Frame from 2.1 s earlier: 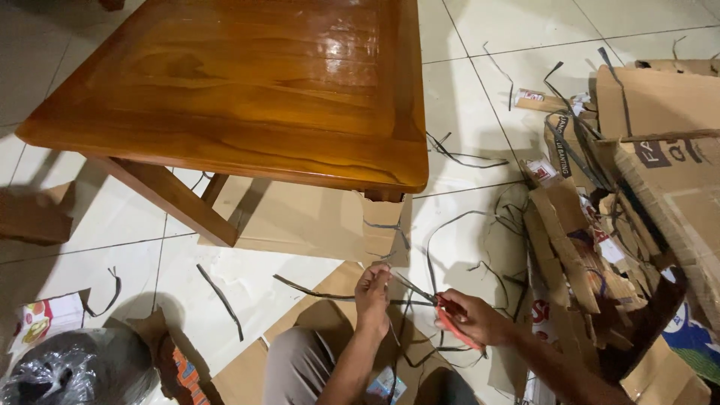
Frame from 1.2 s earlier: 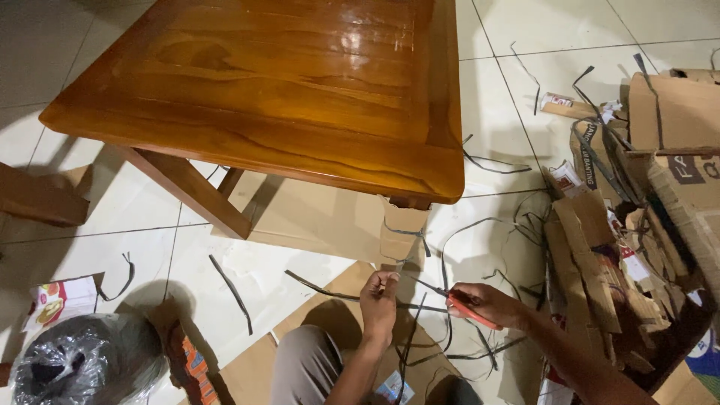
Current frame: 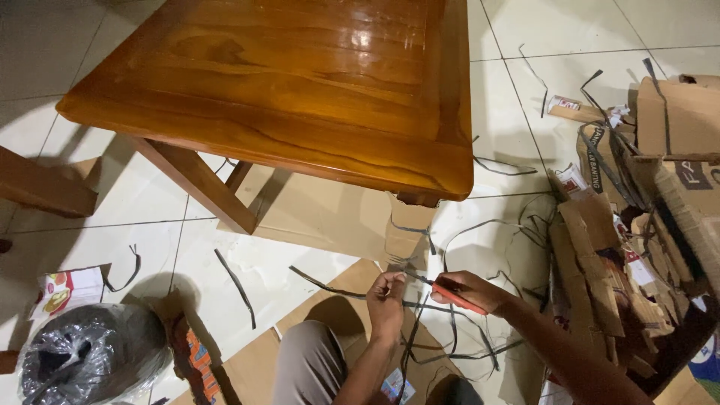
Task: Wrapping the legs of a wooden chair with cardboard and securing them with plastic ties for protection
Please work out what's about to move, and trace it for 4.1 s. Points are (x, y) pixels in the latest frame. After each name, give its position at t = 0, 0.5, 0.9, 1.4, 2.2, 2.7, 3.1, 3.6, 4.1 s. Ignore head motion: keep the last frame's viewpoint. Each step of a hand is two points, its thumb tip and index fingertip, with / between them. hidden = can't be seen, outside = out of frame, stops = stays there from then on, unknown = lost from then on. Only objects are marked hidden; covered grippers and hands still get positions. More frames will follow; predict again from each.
varnished wooden chair: (307, 70) (307, 70) (307, 70) (307, 70) (307, 70) (301, 65) (312, 60) (335, 50) (376, 50)
red-handled scissors: (436, 288) (438, 289) (439, 296) (485, 297) stops
black plastic tie strip: (412, 333) (412, 332) (412, 333) (406, 349) (409, 326) stops
left hand: (400, 278)/(404, 278) (397, 279)/(404, 282) (394, 292)/(398, 291) (410, 307)/(409, 306) (381, 300)/(381, 297) (323, 289)/(325, 288) (209, 202)/(165, 198) (222, 185)/(205, 191) (295, 230)/(276, 240)
right hand: (434, 297)/(447, 298) (433, 300)/(447, 302) (440, 303)/(450, 304) (487, 302)/(493, 293) (431, 257)/(433, 249) (381, 217)/(428, 200) (392, 214)/(407, 208) (416, 202)/(431, 203) (500, 160)/(512, 165)

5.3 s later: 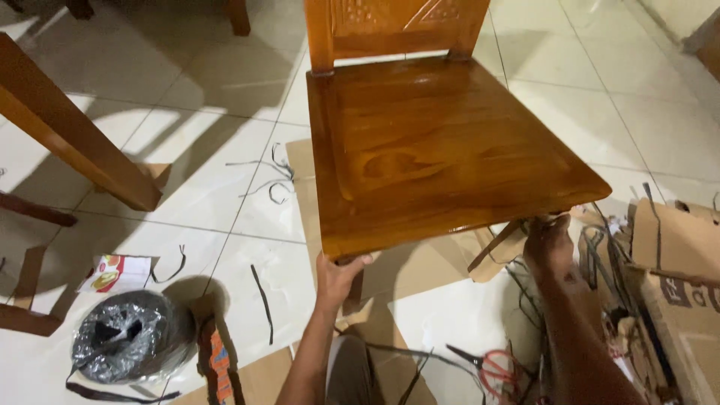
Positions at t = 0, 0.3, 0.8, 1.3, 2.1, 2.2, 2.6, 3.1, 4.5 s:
varnished wooden chair: (433, 146) (421, 145) (420, 143) (404, 146) (396, 148) (394, 150) (392, 151) (388, 144) (393, 131)
left hand: (374, 257)/(356, 234) (375, 260)/(354, 243) (368, 261)/(349, 246) (328, 250)/(321, 249) (292, 270)/(305, 262) (286, 273)/(300, 269) (272, 285)/(282, 298) (254, 273)/(258, 271) (250, 266)/(256, 272)
right hand: (536, 231)/(554, 226) (530, 205)/(544, 202) (504, 212)/(525, 208) (492, 233)/(513, 228) (458, 266)/(469, 262) (456, 275)/(469, 266) (467, 292)/(476, 282) (465, 307)/(489, 290) (480, 304)/(509, 316)

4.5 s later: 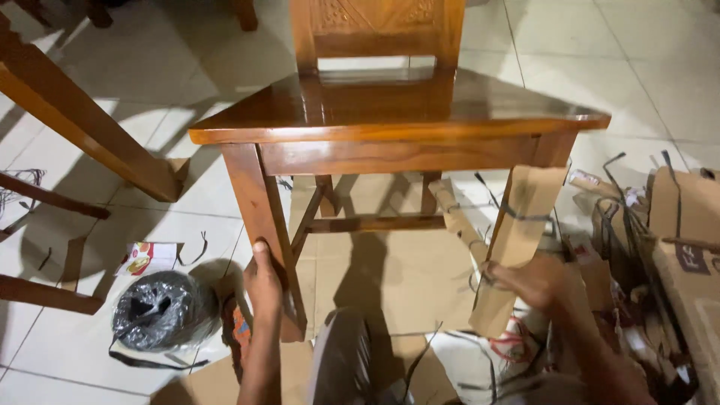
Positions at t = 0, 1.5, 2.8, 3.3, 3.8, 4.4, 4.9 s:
varnished wooden chair: (388, 110) (389, 151) hidden (374, 148) (384, 147) (415, 143) (390, 144)
folded cardboard strip with red and white print inside: hidden hidden (613, 298) (613, 298) (613, 298) (616, 301) (589, 300)
left hand: (258, 240)/(266, 248) (262, 293)/(268, 311) unknown
right hand: (472, 269)/(505, 282) (499, 318)/(510, 312) (502, 384)/(518, 402) (486, 348)/(500, 323) (489, 345)/(493, 325) (627, 348)/(629, 347) (603, 362)/(602, 360)

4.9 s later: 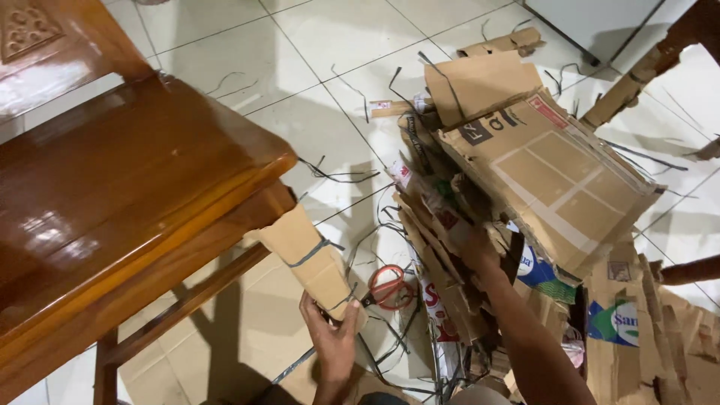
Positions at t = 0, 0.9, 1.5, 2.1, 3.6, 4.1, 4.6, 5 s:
varnished wooden chair: (96, 208) (70, 217) (52, 229) (48, 238) outside outside outside (3, 195)
folded cardboard strip with red and white print inside: (433, 208) (390, 294) (386, 286) (389, 318) (261, 339) (174, 299) (193, 288) (205, 284)
left hand: (354, 302)/(314, 284) (355, 314)/(322, 284) (346, 322)/(319, 284) (341, 325)/(318, 284) outside outside outside outside
right hand: (467, 250)/(467, 248) (407, 340)/(414, 318) (396, 315)/(404, 316) (410, 336)/(390, 336) (337, 348)/(310, 295) (221, 304)/(191, 268) (224, 285)/(205, 261) (230, 280)/(207, 265)

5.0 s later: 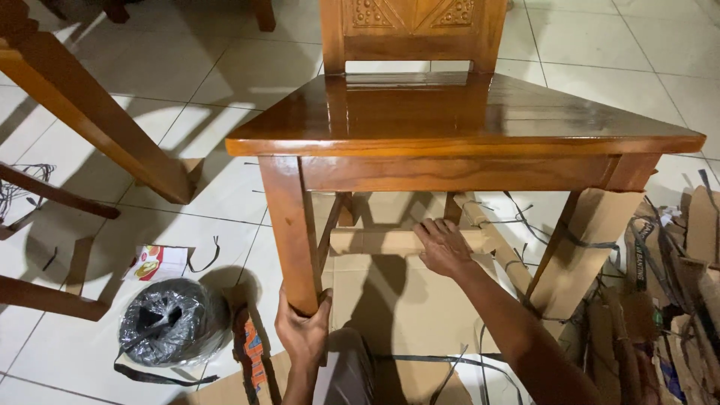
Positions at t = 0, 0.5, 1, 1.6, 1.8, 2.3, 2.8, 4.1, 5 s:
varnished wooden chair: (436, 118) (439, 127) (443, 125) (458, 117) stops
left hand: (330, 293)/(298, 277) (328, 300)/(299, 289) (329, 299)/(300, 289) (385, 255)/(393, 224) (381, 240)/(379, 226) (378, 250)/(375, 244) (376, 255)/(379, 237) (386, 254)/(385, 240) (405, 257)/(400, 237)
right hand: (424, 251)/(418, 229) (412, 279)/(405, 225) (424, 244)/(411, 228) (417, 249)/(415, 233) (420, 238)/(417, 233) (428, 246)/(429, 231) (431, 249)/(429, 237) (437, 250)/(437, 251) (440, 243)/(438, 235)

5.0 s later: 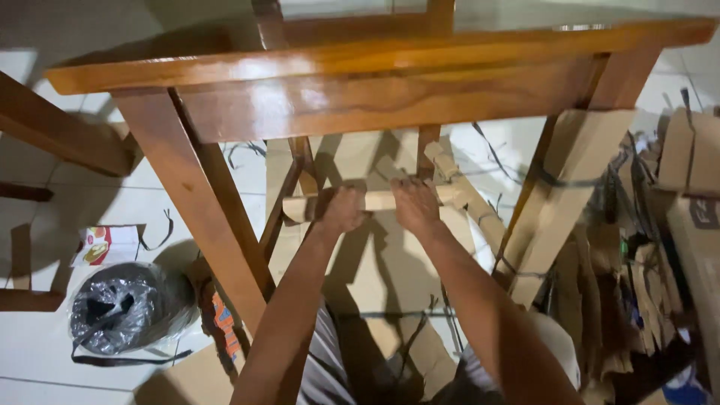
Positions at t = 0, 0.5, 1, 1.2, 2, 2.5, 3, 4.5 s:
black plastic tie strip: (412, 337) (412, 337) (412, 337) (407, 313) (394, 253) (410, 245) (409, 212) (407, 173)
folded cardboard strip with red and white print inside: (377, 201) (376, 205) (375, 206) (375, 208) (375, 204) (379, 204) (378, 203) (356, 208)
left hand: (366, 216)/(360, 194) (361, 216)/(359, 209) (358, 215)/(353, 215) (366, 218)/(357, 214) (361, 215)/(355, 215) (361, 212)/(361, 208) (373, 215)/(370, 206) (406, 174)/(397, 182)
right hand: (399, 199)/(398, 191) (399, 209)/(398, 194) (409, 207)/(422, 192) (411, 285)/(421, 281) (405, 242)/(411, 242) (417, 213)/(418, 218) (411, 187)/(414, 194) (418, 176)/(420, 169)

